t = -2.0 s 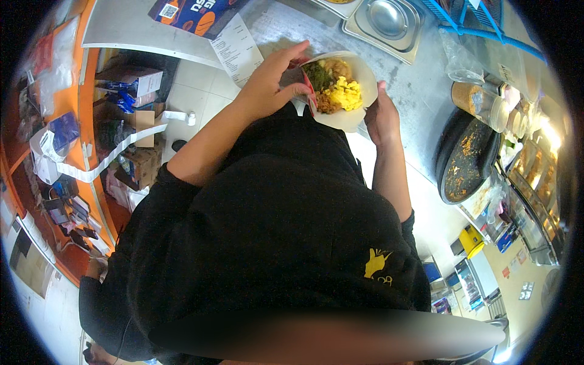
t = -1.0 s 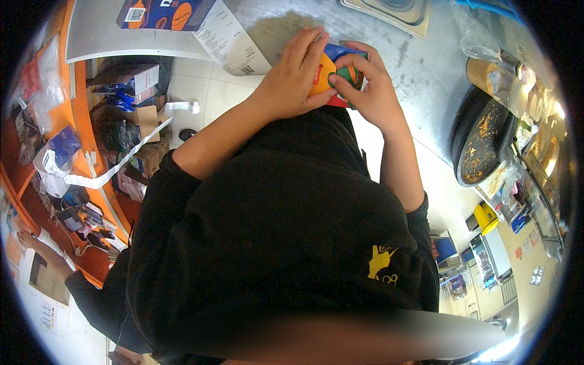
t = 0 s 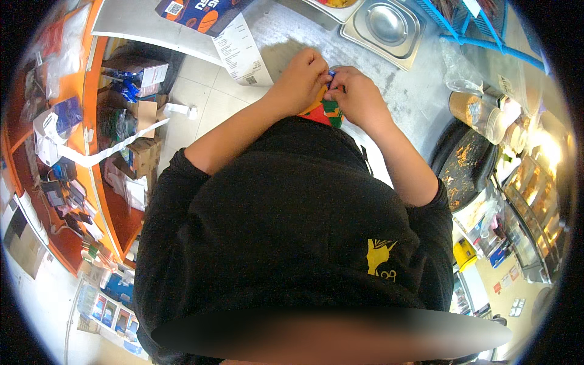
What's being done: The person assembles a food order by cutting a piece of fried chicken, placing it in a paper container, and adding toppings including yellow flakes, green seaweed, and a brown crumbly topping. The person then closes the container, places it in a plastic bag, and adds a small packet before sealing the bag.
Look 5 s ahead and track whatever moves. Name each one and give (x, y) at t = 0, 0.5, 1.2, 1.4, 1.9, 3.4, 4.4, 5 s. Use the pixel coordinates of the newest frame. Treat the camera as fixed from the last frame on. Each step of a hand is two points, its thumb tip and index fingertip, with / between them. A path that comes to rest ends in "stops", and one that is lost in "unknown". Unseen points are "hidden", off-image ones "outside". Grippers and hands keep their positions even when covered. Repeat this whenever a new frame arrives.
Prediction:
colorful paper food container: (326, 103) (316, 96) (287, 59) stops
left hand: (327, 79)/(323, 74) (313, 74)/(311, 58) (96, 43)/(85, 42) (76, 43)/(73, 42) unknown
right hand: (329, 93)/(334, 87) (333, 119)/(331, 66) (182, 28)/(185, 19) (117, 14)/(111, 11) unknown

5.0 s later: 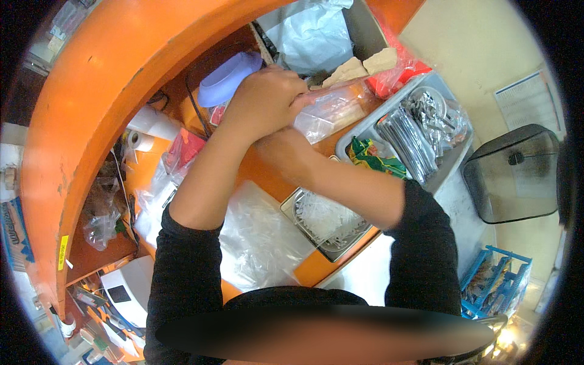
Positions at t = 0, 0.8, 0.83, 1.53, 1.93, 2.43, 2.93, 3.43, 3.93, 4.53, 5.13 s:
colorful paper food container: (409, 356) (409, 356) (409, 356) (409, 356) (409, 356) (409, 356) (410, 353) (412, 358) outside (400, 351) outside
red and brown Indomie cardboard box: (324, 46) (345, 56) (343, 53) (326, 58) stops
white shrimp cracker packet: hidden hidden hidden (404, 201) (419, 277) stops
red sauce sachets: hidden hidden hidden (426, 296) (425, 356) outside (412, 357) (414, 357) outside (390, 329) (395, 331)
left hand: (306, 104)/(298, 94) (328, 139)/(330, 135) (329, 138)/(330, 134) (326, 132)/(338, 104) (430, 300)/(443, 297) outside (398, 357)/(406, 354) outside (383, 329)/(393, 324) (371, 327)/(383, 320) (400, 329)/(396, 327)
right hand: (266, 155)/(266, 147) (304, 33)/(305, 30) (304, 32)/(305, 29) (440, 248)/(433, 235) (442, 338)/(449, 326) (424, 362)/(436, 355) (412, 349)/(415, 349) (403, 353)/(422, 350) outside/(429, 361) (394, 330)/(415, 324) (418, 309)/(409, 305)

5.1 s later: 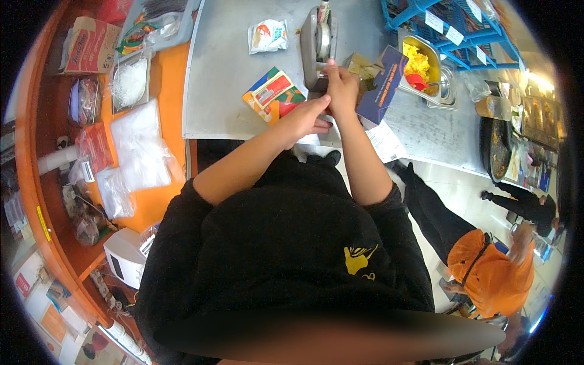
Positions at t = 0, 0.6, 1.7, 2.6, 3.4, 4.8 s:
white shrimp cracker packet: (268, 36) (268, 36) (268, 36) (273, 35) (278, 94) (278, 94)
clear tape strip: hidden (317, 112) (273, 90) hidden hidden hidden
clear tape strip: hidden hidden hidden hidden (324, 52) (331, 130)
left hand: (322, 96)/(329, 102) (321, 67)/(321, 83) (261, 63)/(264, 61) (270, 49)/(272, 21) (297, 116)/(301, 88) (332, 92)/(338, 93)
right hand: (328, 63)/(327, 72) (318, 139)/(310, 146) (288, 118)/(285, 124) (305, 113)/(307, 108) (324, 59)/(327, 65) (330, 153)/(332, 160)

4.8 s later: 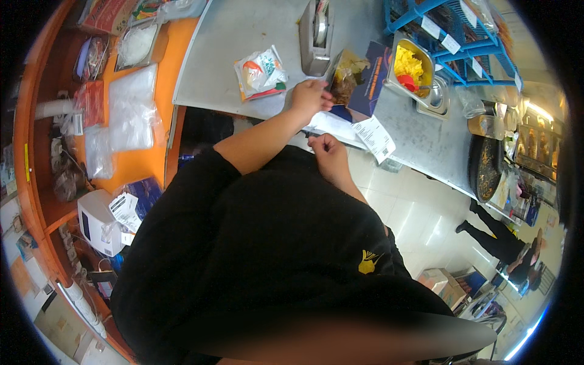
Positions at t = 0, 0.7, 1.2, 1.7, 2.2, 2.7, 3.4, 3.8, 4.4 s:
blue Mang Katsu food box: (361, 82) (361, 82) (361, 82) (361, 82) (356, 87) (350, 117) (336, 104) (335, 110) (329, 118)
clear tape strip: (316, 117) (265, 77) (263, 78) hidden hidden hidden hidden hidden hidden
left hand: (322, 81)/(328, 84) (260, 51)/(262, 55) (254, 56)/(256, 57) (301, 251)/(345, 239) (367, 119)/(345, 96) (319, 154)/(335, 141) (300, 97)/(290, 89) (305, 92)/(289, 88) (337, 107)/(301, 106)
right hand: (311, 139)/(313, 147) (270, 103)/(275, 107) (272, 100)/(277, 105) (389, 131)/(387, 125) (374, 139)/(367, 125) (394, 139)/(393, 108) (366, 116)/(362, 87) (364, 110)/(362, 91) (355, 92)/(353, 87)

